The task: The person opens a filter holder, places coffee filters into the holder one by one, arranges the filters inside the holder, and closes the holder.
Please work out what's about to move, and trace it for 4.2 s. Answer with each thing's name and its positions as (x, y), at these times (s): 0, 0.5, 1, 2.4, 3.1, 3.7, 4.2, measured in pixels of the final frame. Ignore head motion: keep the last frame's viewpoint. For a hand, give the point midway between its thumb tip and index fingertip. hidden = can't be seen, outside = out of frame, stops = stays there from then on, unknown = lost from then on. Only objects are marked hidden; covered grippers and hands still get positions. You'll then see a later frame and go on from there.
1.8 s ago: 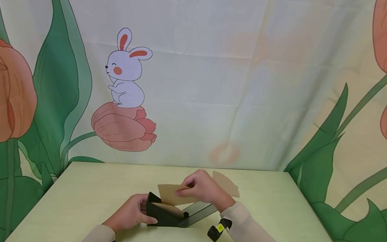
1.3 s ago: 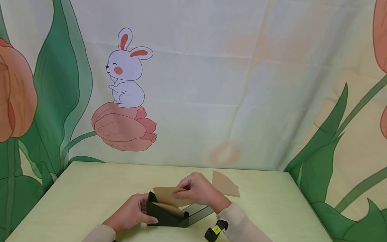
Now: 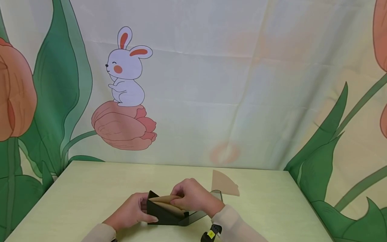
right hand: (170, 194) (170, 197) (168, 201) (188, 172) (213, 170) (216, 172) (217, 175)

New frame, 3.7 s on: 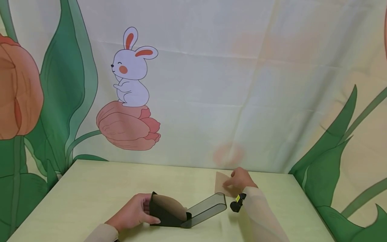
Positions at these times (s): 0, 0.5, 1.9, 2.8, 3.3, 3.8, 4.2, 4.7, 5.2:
brown paper coffee filter: (225, 185) (224, 185) (223, 183) (221, 178) (216, 178) (206, 178) (197, 180) (189, 185) (187, 190)
right hand: (220, 174) (221, 177) (219, 175) (215, 169) (210, 168) (202, 168) (194, 170) (187, 175) (185, 179)

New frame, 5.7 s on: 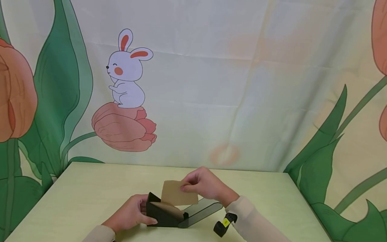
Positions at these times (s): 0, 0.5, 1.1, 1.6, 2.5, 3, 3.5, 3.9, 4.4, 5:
brown paper coffee filter: (178, 194) (173, 198) (167, 200) (167, 200) (164, 204) (164, 207) (163, 206) (163, 207) hidden hidden
right hand: (177, 182) (172, 185) (167, 190) (168, 189) (166, 194) (167, 202) (166, 201) (166, 201) (174, 194) (200, 189)

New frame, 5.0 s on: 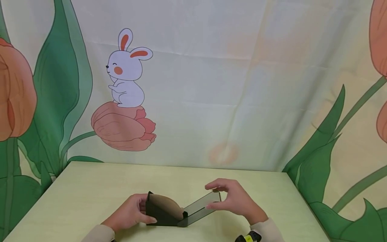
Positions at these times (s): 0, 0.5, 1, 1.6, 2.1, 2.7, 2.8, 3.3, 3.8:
right hand: (200, 189) (208, 192) (207, 192) (206, 191) (193, 184) (169, 183) (165, 183) (153, 187) (150, 189)

